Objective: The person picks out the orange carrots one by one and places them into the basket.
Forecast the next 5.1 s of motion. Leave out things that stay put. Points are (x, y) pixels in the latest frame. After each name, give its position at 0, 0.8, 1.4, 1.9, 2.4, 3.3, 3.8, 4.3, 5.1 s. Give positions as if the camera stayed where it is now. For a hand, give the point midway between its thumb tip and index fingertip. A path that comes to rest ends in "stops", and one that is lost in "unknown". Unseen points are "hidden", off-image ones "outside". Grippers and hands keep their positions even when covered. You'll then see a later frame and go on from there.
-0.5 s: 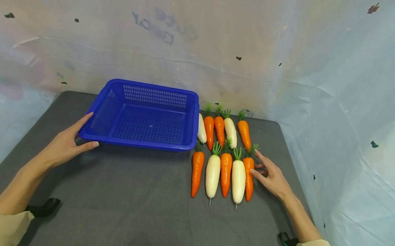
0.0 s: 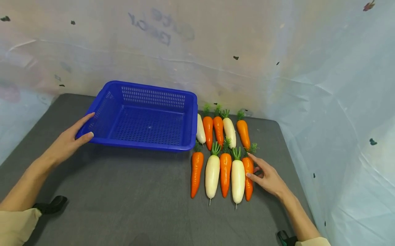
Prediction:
orange carrot: (249, 176) (249, 174) (254, 166) (247, 156) (233, 146) (206, 127) (189, 120) (177, 111) (154, 112)
right hand: (245, 166) (244, 165) (250, 155) (243, 145) (229, 135) (201, 116) (183, 107) (171, 100) (147, 102)

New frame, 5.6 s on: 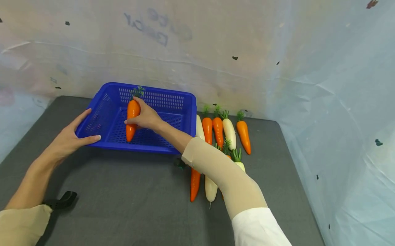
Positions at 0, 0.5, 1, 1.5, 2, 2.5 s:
orange carrot: (132, 118) (125, 121) (121, 122) (120, 123) (116, 124) (116, 124)
right hand: (125, 109) (117, 111) (113, 112) (113, 116) (117, 112) (127, 109)

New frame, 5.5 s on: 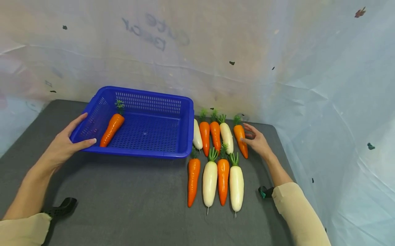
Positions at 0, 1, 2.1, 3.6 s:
light orange carrot: (241, 139) (241, 139) (239, 128) (184, 121)
right hand: (240, 131) (236, 132) (238, 119) (179, 109)

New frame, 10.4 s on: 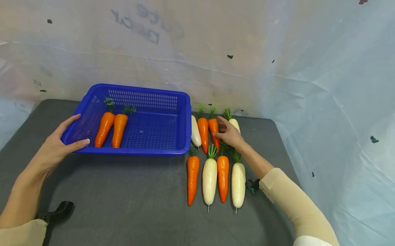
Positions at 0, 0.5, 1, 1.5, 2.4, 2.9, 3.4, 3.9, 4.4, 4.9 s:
orange carrot: (214, 133) (215, 132) (216, 128) (216, 122) (190, 112) (173, 112) (155, 119) (143, 123) (137, 128) (135, 128)
right hand: (213, 125) (210, 126) (213, 120) (214, 113) (188, 101) (168, 102) (149, 108) (137, 113) (131, 120) (131, 122)

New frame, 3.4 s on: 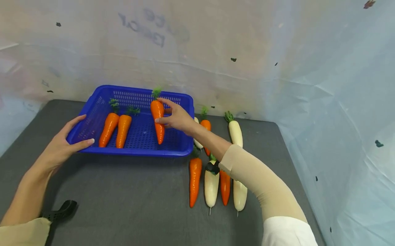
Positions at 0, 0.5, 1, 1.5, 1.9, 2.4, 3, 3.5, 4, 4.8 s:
orange carrot: (159, 120) (147, 124) (141, 128) (138, 129) (135, 130) stops
right hand: (153, 109) (141, 114) (135, 121) (135, 123) (136, 121) (148, 117) (174, 118) (200, 125) (220, 139) (222, 163)

